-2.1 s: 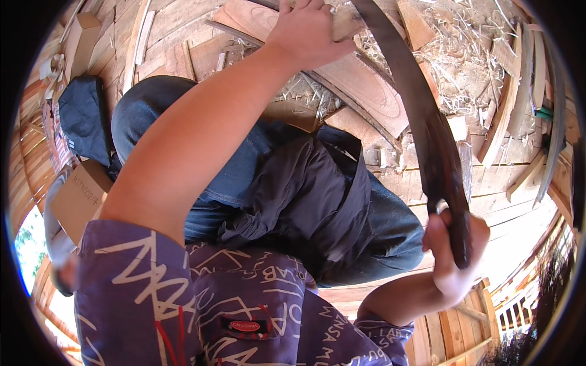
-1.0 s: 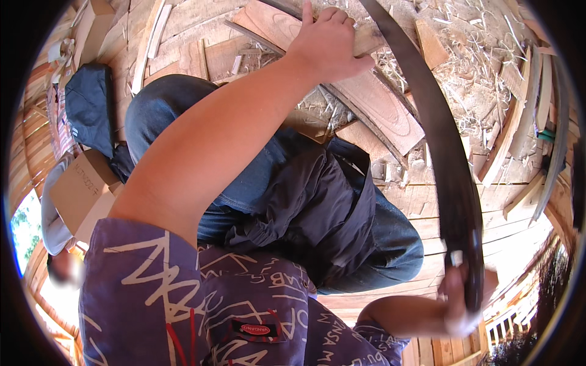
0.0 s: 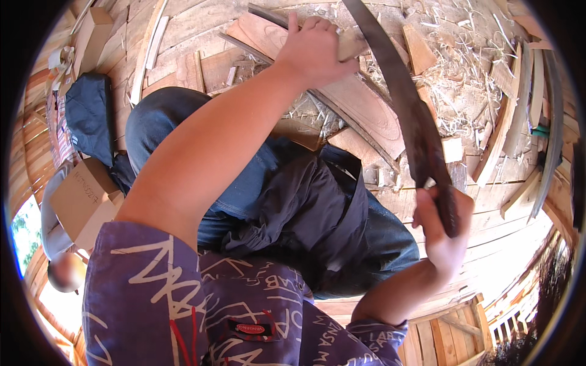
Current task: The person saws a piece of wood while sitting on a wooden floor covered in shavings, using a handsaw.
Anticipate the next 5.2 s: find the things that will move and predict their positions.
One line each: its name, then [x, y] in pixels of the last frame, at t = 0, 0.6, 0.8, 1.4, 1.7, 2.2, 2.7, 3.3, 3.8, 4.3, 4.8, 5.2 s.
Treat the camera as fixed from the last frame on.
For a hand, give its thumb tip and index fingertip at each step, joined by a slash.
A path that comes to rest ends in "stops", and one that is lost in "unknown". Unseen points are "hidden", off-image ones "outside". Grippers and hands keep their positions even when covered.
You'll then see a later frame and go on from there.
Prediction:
handsaw with dark handle: [409, 110] [414, 120] [424, 125] [422, 153] [426, 155] [427, 145] [436, 155] [408, 108] [410, 97] [421, 112] [424, 111] [423, 125]
narrow wooden strip: [344, 47] [354, 63] [362, 63] [346, 50] [348, 46] [342, 45] [345, 47] [349, 49] [342, 41] [350, 46] [354, 53] [345, 45]
left hand: [352, 63]/[334, 31] [359, 75]/[342, 42] [366, 79]/[349, 42] [356, 65]/[335, 32] [364, 66]/[367, 45] [356, 64]/[359, 45] [354, 65]/[330, 34] [356, 61]/[343, 35] [359, 60]/[364, 40] [355, 64]/[336, 33] [357, 65]/[337, 34] [351, 61]/[329, 32]
right hand: [419, 191]/[420, 208] [420, 225]/[428, 241] [432, 242]/[432, 254] [422, 277]/[428, 274] [423, 268]/[430, 270] [434, 247]/[441, 253] [443, 290]/[443, 291] [413, 207]/[420, 225] [422, 183]/[430, 201] [434, 205]/[442, 223] [449, 231]/[449, 239] [436, 254]/[442, 266]

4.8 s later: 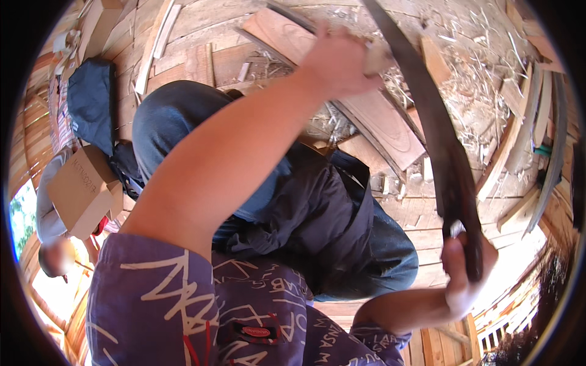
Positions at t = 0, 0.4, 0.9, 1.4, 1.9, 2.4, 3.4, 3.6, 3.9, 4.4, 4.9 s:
handsaw with dark handle: [438, 128] [435, 141] [448, 176] [446, 178] [425, 156] [415, 154] [419, 121] [417, 123] [416, 125] [433, 144] [443, 144]
narrow wooden strip: [371, 60] [363, 51] [369, 54] [368, 52] [364, 54] [327, 82] [337, 72] [337, 73] [343, 69] [345, 67] [352, 68]
left hand: [373, 74]/[356, 39] [367, 68]/[347, 36] [379, 74]/[388, 56] [371, 68]/[350, 36] [368, 84]/[344, 30] [306, 89]/[278, 76] [301, 106]/[307, 77] [313, 102]/[310, 66] [325, 94]/[313, 50] [330, 99]/[312, 60] [313, 102]/[299, 74]
right hand: [452, 245]/[450, 252] [438, 265]/[442, 276] [439, 308]/[444, 312] [435, 311]/[439, 308] [401, 244]/[402, 254] [394, 228]/[397, 223] [430, 211]/[429, 214] [428, 212]/[426, 214] [427, 213]/[423, 215] [438, 244]/[440, 248] [445, 249]/[439, 253]

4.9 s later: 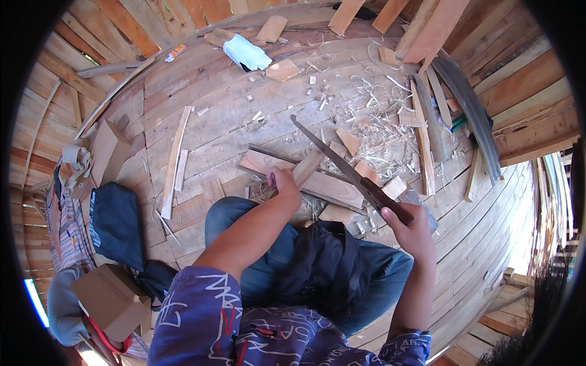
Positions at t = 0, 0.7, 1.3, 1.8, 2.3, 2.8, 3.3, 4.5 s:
handsaw with dark handle: [351, 173] [349, 170] [351, 171] [366, 180] [372, 186] [380, 194] [375, 192] [385, 197]
left hand: [290, 200]/[277, 186] [286, 201]/[277, 188] [311, 186]/[288, 171] [316, 191]/[290, 166] [317, 193]/[291, 168] [318, 189]/[292, 163] [319, 192]/[292, 166] [315, 189]/[286, 163]
right hand: [384, 209]/[390, 218] [386, 203]/[392, 219] [386, 205]/[393, 219] [412, 221]/[414, 231] [419, 230]/[424, 241] [432, 247]/[432, 253] [423, 245]/[429, 254] [439, 250]/[445, 258]

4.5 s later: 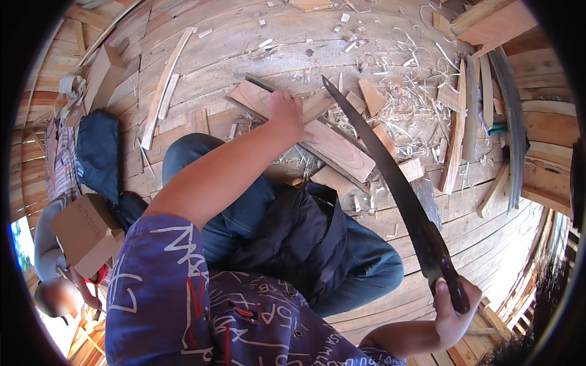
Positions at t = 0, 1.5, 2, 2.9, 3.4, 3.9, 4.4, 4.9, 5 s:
handsaw with dark handle: [398, 185] [367, 134] [357, 124] [392, 169] [394, 173] [392, 171] [375, 145] [362, 130] [388, 162]
right hand: [438, 284]/[439, 291] [403, 201]/[407, 212] [391, 187]/[398, 200] [440, 261]/[441, 272] [437, 271]/[439, 275] [435, 271]/[439, 278] [408, 220]/[416, 232] [391, 197]/[397, 207] [430, 255]/[430, 261]

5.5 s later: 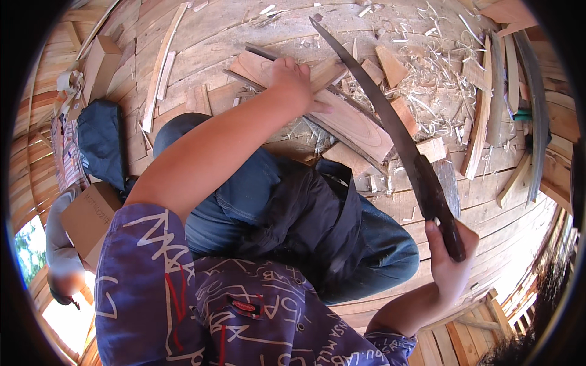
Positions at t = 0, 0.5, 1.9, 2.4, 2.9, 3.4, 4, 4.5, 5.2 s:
handsaw with dark handle: [400, 135] [390, 105] [410, 129] [419, 142] [418, 141] [417, 149] [419, 152] [421, 152] [383, 97]
left hand: [329, 112]/[296, 73] [333, 119]/[301, 75] [338, 121]/[306, 77] [335, 120]/[304, 75] [334, 123]/[304, 77] [334, 121]/[303, 77] [334, 120]/[304, 72] [331, 118]/[303, 71] [333, 114]/[302, 69]
right hand: [433, 225]/[437, 239] [424, 181]/[428, 193] [444, 211]/[445, 221] [450, 225]/[451, 236] [462, 244]/[461, 251] [458, 263]/[457, 263] [452, 255]/[452, 256] [456, 256]/[460, 261] [411, 167]/[421, 183]

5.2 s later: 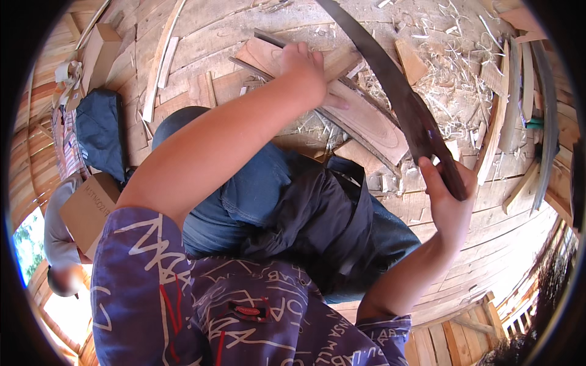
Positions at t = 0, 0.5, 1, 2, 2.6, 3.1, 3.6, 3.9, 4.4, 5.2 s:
handsaw with dark handle: [400, 94] [398, 96] [403, 98] [406, 107] [400, 101] [407, 105] [404, 107] [429, 141] [433, 136] [396, 99]
left hand: [342, 107]/[309, 58] [347, 112]/[313, 62] [343, 110]/[314, 58] [343, 110]/[310, 62] [340, 108]/[307, 57] [343, 111]/[308, 62] [343, 107]/[309, 54] [341, 109]/[306, 58] [341, 108]/[303, 58] [324, 106]/[297, 57]
right hand: [426, 173]/[435, 189] [424, 179]/[431, 193] [425, 176]/[432, 193] [433, 191]/[439, 204] [421, 176]/[429, 191] [432, 182]/[440, 198] [426, 186]/[436, 206] [457, 249]/[460, 255] [464, 241]/[466, 244] [415, 176]/[423, 181]

